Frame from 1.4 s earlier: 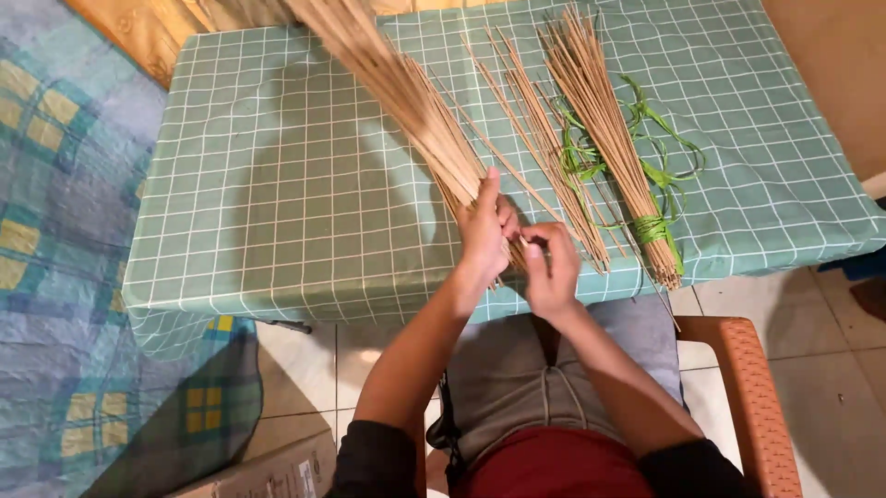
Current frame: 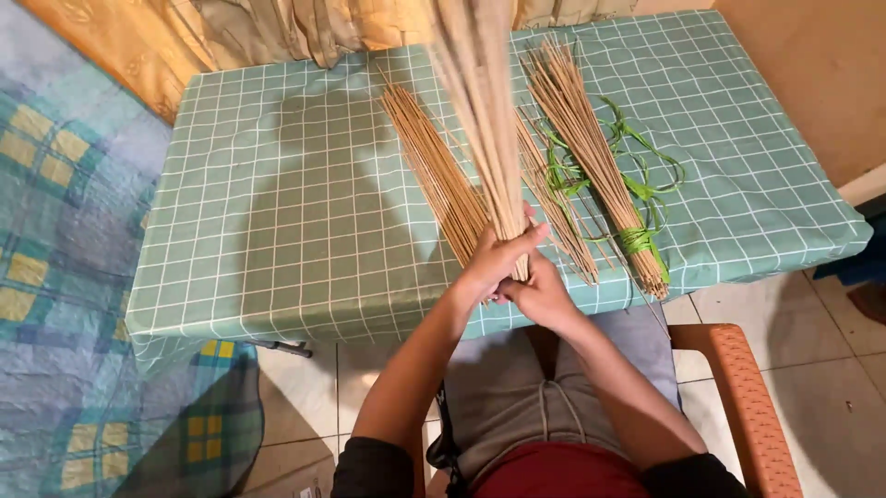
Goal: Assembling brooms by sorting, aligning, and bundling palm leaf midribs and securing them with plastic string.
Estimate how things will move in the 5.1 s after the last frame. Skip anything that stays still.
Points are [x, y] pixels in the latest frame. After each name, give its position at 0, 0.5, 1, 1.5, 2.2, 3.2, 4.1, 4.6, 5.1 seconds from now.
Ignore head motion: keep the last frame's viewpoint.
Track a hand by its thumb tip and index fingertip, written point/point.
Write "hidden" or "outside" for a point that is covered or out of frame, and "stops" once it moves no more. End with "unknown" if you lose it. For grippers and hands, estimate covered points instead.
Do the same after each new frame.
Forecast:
untied bundle of pale palm midribs: [485, 118] [464, 116] [430, 125] [392, 175] [372, 157] [404, 147] [439, 130] [435, 122] [425, 125]
left hand: [548, 226]/[533, 214] [552, 238]/[539, 254] [549, 206]/[527, 214] [473, 187]/[474, 188] [463, 185]/[460, 217] [499, 202]/[499, 209] [544, 234]/[527, 217] [537, 223]/[507, 191] [521, 227]/[486, 205]
right hand: [501, 282]/[492, 261] [499, 280]/[501, 276] [530, 273]/[526, 264] [551, 274]/[540, 251] [510, 279]/[513, 227] [527, 279]/[524, 246] [548, 269]/[547, 234] stops

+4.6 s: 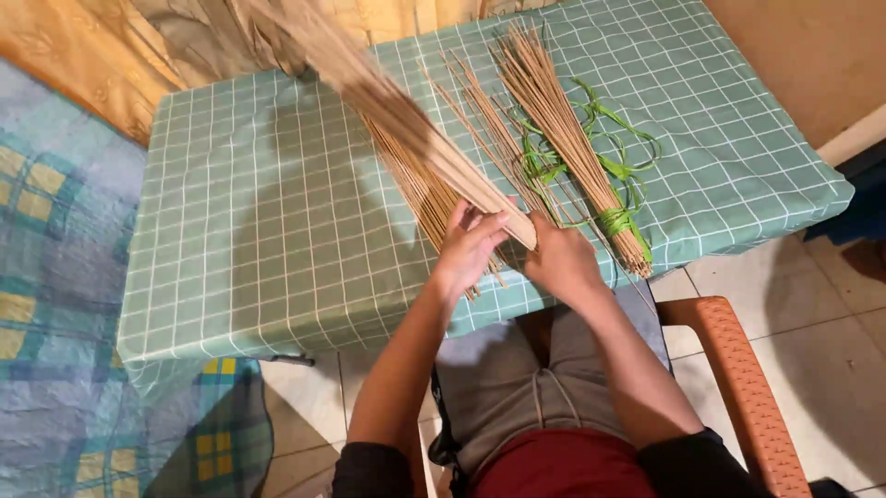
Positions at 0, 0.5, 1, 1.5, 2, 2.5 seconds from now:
untied bundle of pale palm midribs: [404, 125] [395, 128] [380, 137] [388, 141] [420, 154] [427, 165]
left hand: [514, 217]/[485, 186] [500, 222]/[466, 202] [504, 206]/[530, 209] [523, 227]/[537, 219] [483, 197]/[487, 237] [475, 202]/[474, 236]
right hand: [538, 260]/[533, 224] [535, 259]/[532, 223] [522, 268]/[520, 228] [497, 271]/[504, 250] [478, 273]/[486, 244] [538, 251]/[545, 215]

